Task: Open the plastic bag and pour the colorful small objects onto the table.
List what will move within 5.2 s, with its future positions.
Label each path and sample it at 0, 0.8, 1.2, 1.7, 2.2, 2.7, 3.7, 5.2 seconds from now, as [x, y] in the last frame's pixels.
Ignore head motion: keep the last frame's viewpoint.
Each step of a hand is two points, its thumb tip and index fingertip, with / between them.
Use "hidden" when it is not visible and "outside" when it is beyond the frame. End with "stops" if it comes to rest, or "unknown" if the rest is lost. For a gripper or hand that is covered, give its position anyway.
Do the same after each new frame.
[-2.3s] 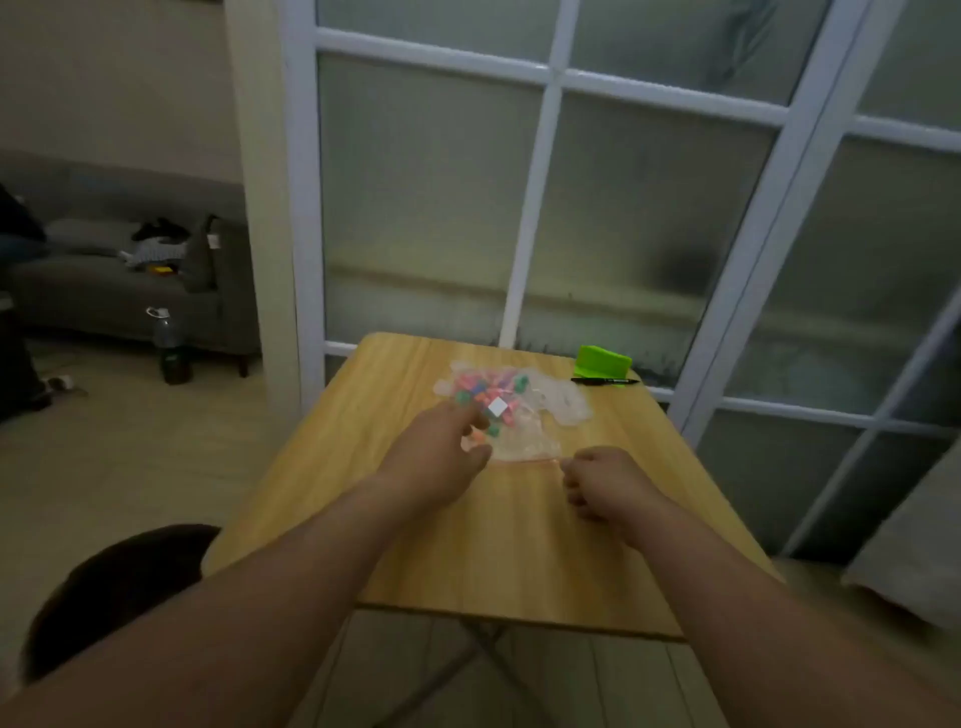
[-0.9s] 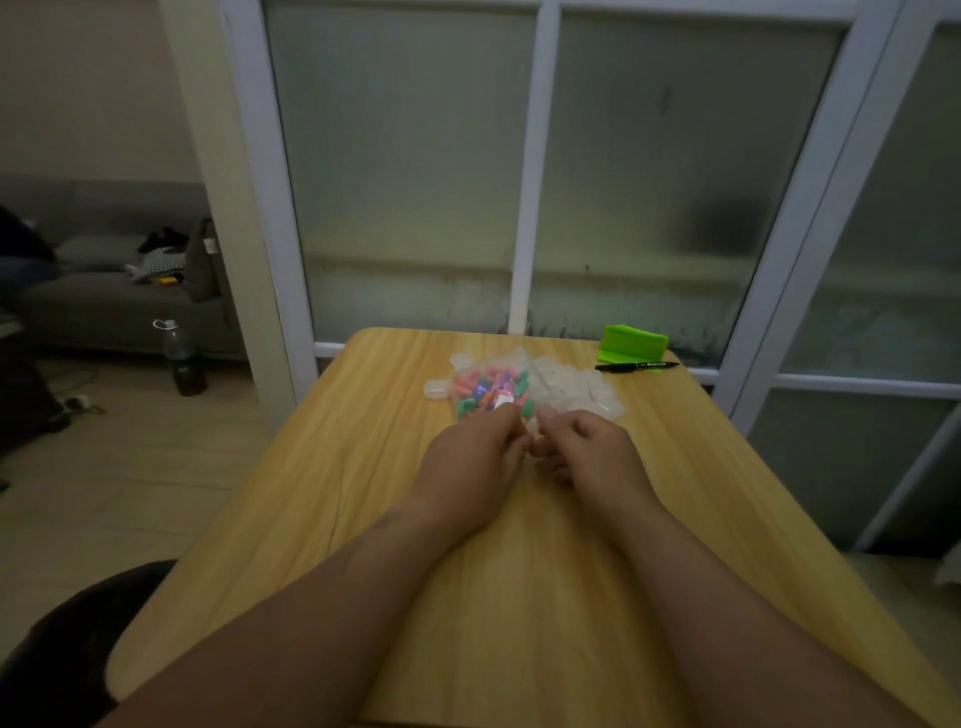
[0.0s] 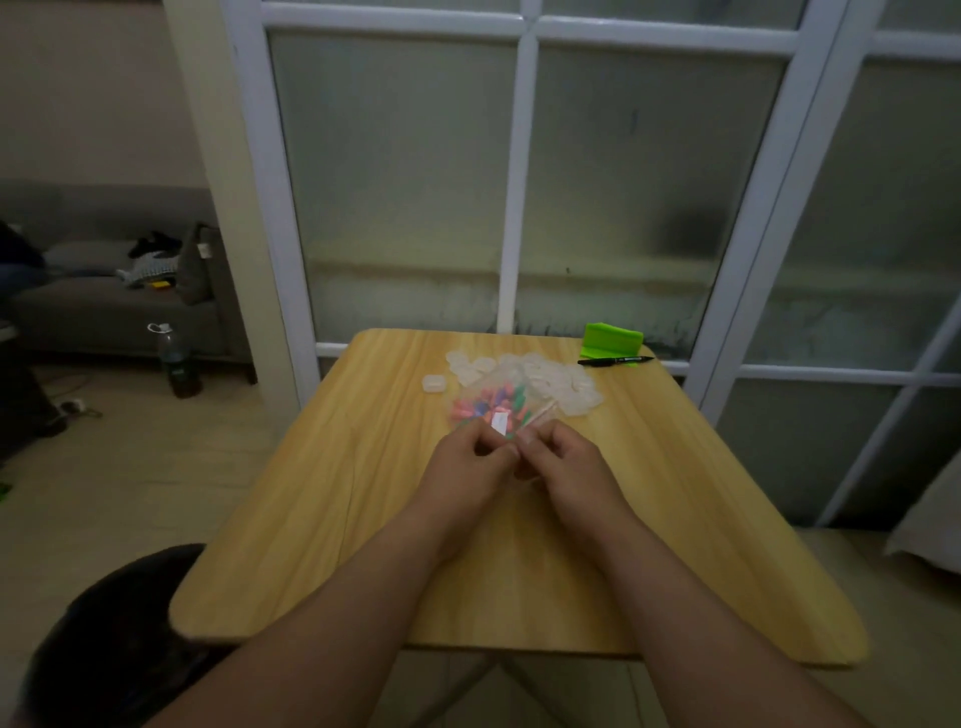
clear plastic zip bag: [502, 405] [520, 442] [537, 446] [540, 465] [519, 449] [452, 394] [455, 412] [467, 416]
bunch of colorful foam earplugs: [491, 405] [513, 440] [525, 443] [513, 456] [493, 444] [415, 405] [423, 415] [431, 414]
left hand: [518, 451]/[507, 462] [495, 436]/[484, 443] [513, 407]/[506, 403] [482, 416]/[456, 398] [464, 390]/[468, 402] [403, 357]/[403, 370] [401, 393]/[410, 398] [411, 380]/[412, 383]
right hand: [520, 434]/[518, 457] [552, 460]/[564, 465] [574, 435]/[585, 442] [591, 445]/[576, 453] [555, 428]/[540, 422] [450, 376]/[450, 359] [426, 407]/[435, 409] [440, 403]/[436, 402]

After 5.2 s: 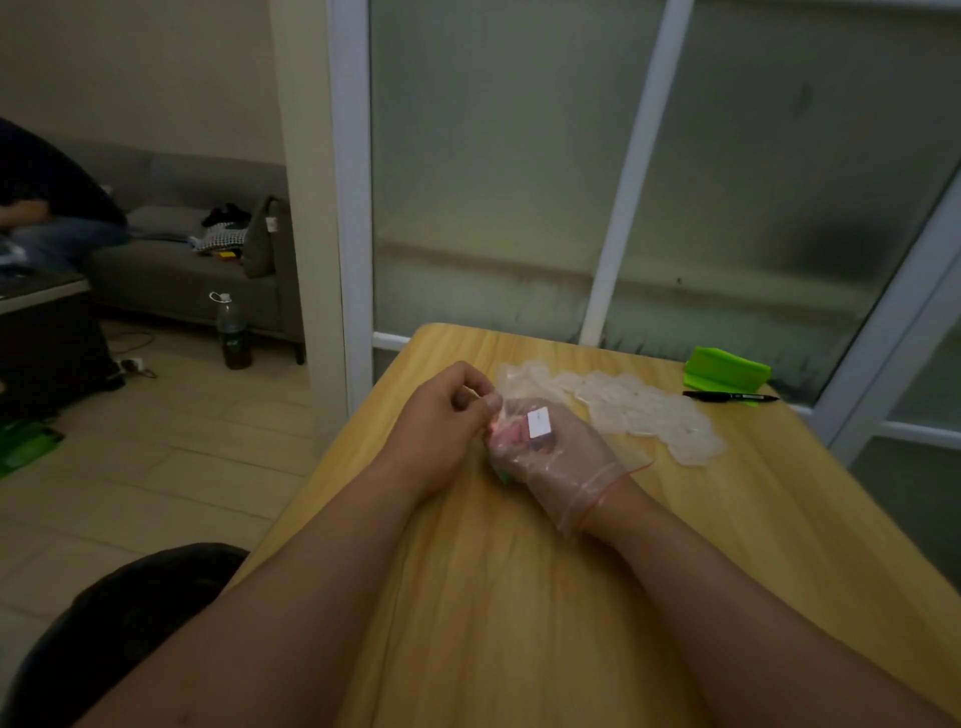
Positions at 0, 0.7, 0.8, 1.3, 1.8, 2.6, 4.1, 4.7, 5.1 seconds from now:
clear plastic zip bag: [559, 450] [562, 453] [564, 453] [558, 464] [558, 472] [536, 468] [553, 470] [545, 470] [556, 477]
bunch of colorful foam earplugs: [512, 440] [516, 439] [518, 440] [515, 447] [523, 461] [523, 465] [589, 492] [564, 491] [567, 501]
left hand: [494, 395]/[494, 399] [487, 400]/[488, 400] [478, 399]/[479, 401] [478, 409]/[478, 412] [498, 397]/[493, 412] [469, 394]/[467, 409] [502, 413]/[500, 427] [492, 411]/[486, 426] [504, 424]/[501, 435]
right hand: [525, 428]/[518, 425] [503, 424]/[516, 437] [500, 425]/[518, 432] [492, 446]/[501, 461] [490, 452]/[508, 470] [502, 462]/[526, 480] [611, 485]/[609, 454] [606, 491]/[606, 478] [606, 493]/[604, 488]

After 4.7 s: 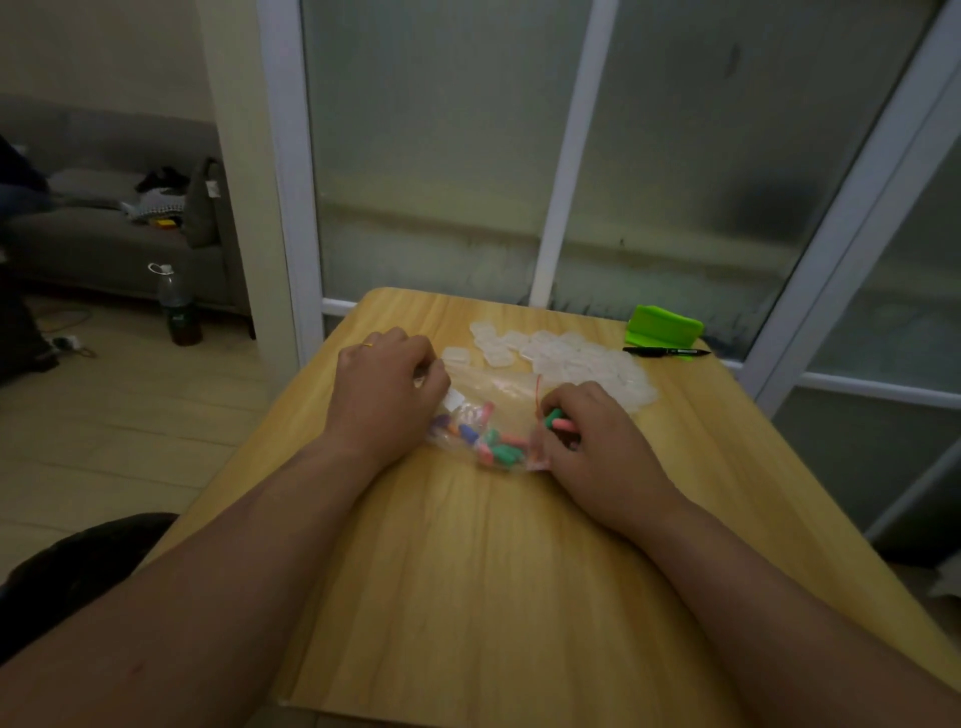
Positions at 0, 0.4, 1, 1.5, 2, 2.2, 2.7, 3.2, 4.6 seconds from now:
clear plastic zip bag: [486, 420] [497, 427] [490, 424] [457, 410] [470, 414] [455, 405] [437, 401] [421, 395] [416, 402]
bunch of colorful foam earplugs: [503, 438] [505, 447] [497, 441] [462, 426] [479, 432] [458, 435] [440, 424] [430, 425] [423, 430]
left hand: [434, 366]/[429, 380] [446, 378]/[444, 389] [438, 372]/[433, 387] [411, 362]/[408, 380] [419, 358]/[419, 375] [423, 348]/[428, 357] [383, 344]/[362, 337] [377, 348]/[388, 342] [351, 349]/[370, 335]
right hand: [541, 436]/[541, 424] [540, 437]/[540, 434] [543, 431]/[533, 408] [488, 408]/[486, 397] [524, 405]/[516, 395] [486, 410]/[487, 425] [463, 413]/[460, 423] [422, 418]/[424, 412] [403, 440]/[408, 423]

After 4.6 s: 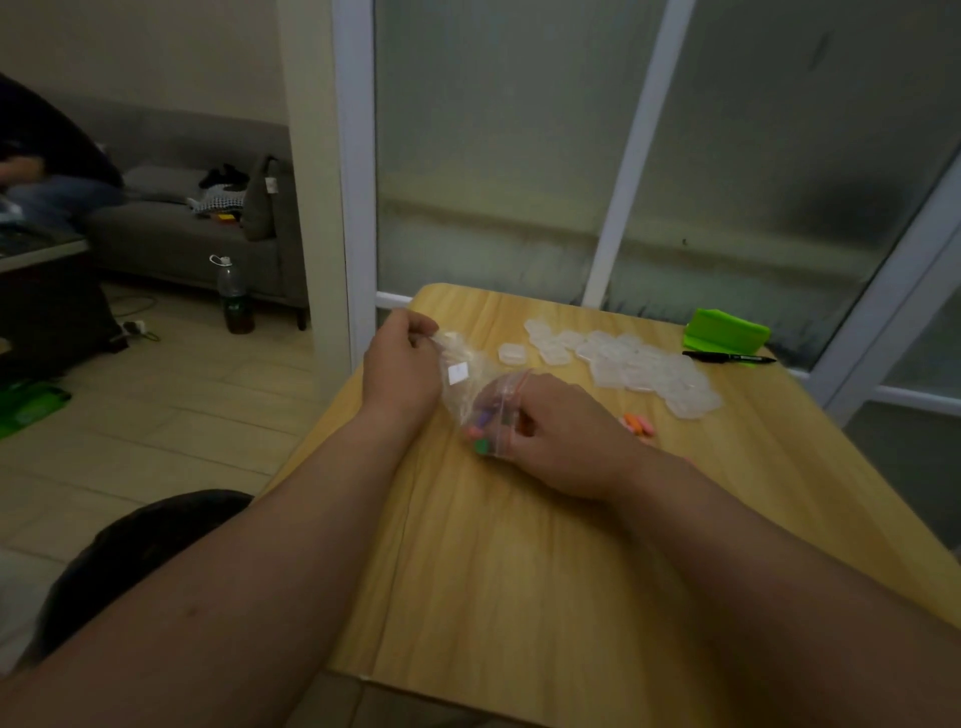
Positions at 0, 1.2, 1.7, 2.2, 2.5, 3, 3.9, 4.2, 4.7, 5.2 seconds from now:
clear plastic zip bag: [478, 396] [482, 398] [480, 395] [488, 396] [519, 415] [513, 415] [514, 409] [516, 413] [509, 412] [522, 406]
bunch of colorful foam earplugs: [486, 425] [537, 427] [544, 429] [577, 435] [570, 432] [547, 422] [597, 443] [571, 440] [573, 447] [570, 457]
left hand: [413, 341]/[432, 329] [412, 344]/[431, 333] [401, 343]/[418, 331] [414, 341]/[420, 319] [494, 363]/[499, 340] [489, 367]/[497, 354] [462, 359]/[469, 357] [465, 360]/[472, 358] [465, 362]/[470, 360] [481, 357]/[484, 342]
right hand: [468, 434]/[470, 417] [518, 427]/[498, 413] [540, 438]/[530, 434] [553, 446]/[558, 441] [550, 448]/[550, 436] [532, 429]/[536, 431] [586, 445]/[571, 433] [565, 440]/[549, 426] [532, 445]/[534, 417] [557, 416]/[557, 430]

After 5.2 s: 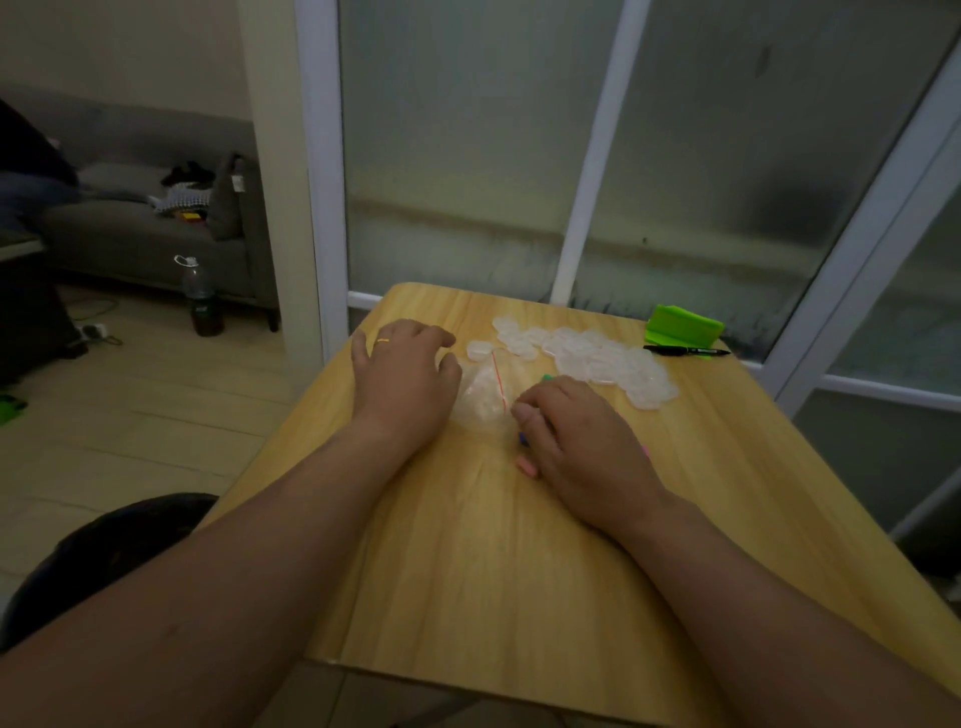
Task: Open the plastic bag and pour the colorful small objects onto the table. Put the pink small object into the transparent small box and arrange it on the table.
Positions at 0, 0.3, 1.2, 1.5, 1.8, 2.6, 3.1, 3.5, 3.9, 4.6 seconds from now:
clear plastic zip bag: [479, 395] [482, 394] [439, 379] stops
bunch of colorful foam earplugs: [526, 441] [606, 427] stops
small clear hinged box: hidden hidden [651, 393] [640, 393] [663, 360] [641, 473] [640, 460] [645, 456] [646, 457] [610, 455]
left hand: [448, 352]/[451, 338] [456, 369]/[467, 358] [518, 340]/[536, 324] [517, 340]/[538, 326] [549, 343]/[567, 327] [649, 486]/[660, 438] [655, 462]/[652, 436] [654, 455]/[658, 432] [620, 459]/[645, 443] [613, 410]/[651, 451]
right hand: [520, 407]/[521, 421] [604, 367]/[576, 382] [643, 395]/[652, 378] [633, 394]/[647, 387] [667, 356]/[661, 351] [636, 466]/[633, 472] [645, 453]/[642, 465] [648, 449]/[643, 459] [680, 436]/[656, 438] [633, 407]/[616, 416]

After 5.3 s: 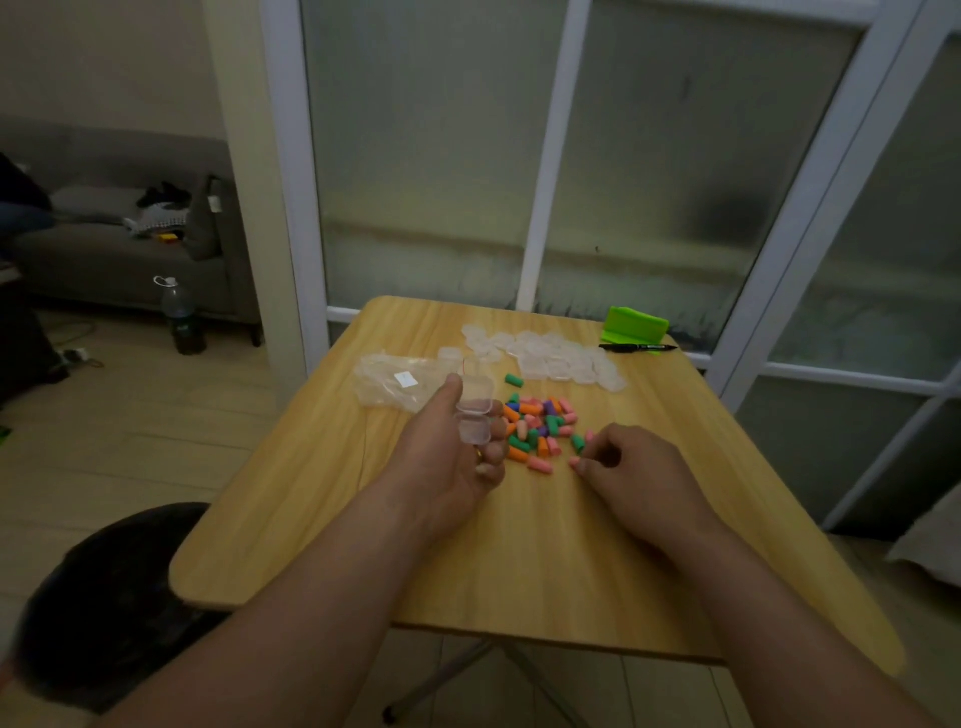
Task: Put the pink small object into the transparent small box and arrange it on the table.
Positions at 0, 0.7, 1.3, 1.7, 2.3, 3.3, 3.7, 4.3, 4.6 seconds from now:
small clear hinged box: [476, 419] [509, 426] [492, 415] [469, 401] [475, 403] [510, 429] [516, 422] [521, 423] [533, 438]
pink foam earplug: [575, 464] [510, 429] [488, 429] [467, 413] [473, 415] [509, 438] [511, 437] [515, 428] hidden
pink foam earplug: [539, 465] [539, 465] [539, 465] [539, 465] [536, 464] [521, 437] [514, 425] [521, 422] hidden
left hand: [462, 379]/[503, 411] [484, 392]/[534, 413] [476, 375]/[517, 396] [452, 365]/[491, 383] [459, 366]/[497, 386] [505, 383]/[561, 408] [500, 377]/[552, 408] [529, 407]/[564, 414] [548, 447]/[567, 437]
right hand: [575, 461]/[582, 461] [518, 431]/[526, 432] [580, 384]/[567, 384] [572, 435]/[559, 428] [533, 457]/[542, 461] [513, 415]/[504, 410] [556, 378]/[549, 363] [515, 425]/[531, 402] [525, 463]/[537, 394]

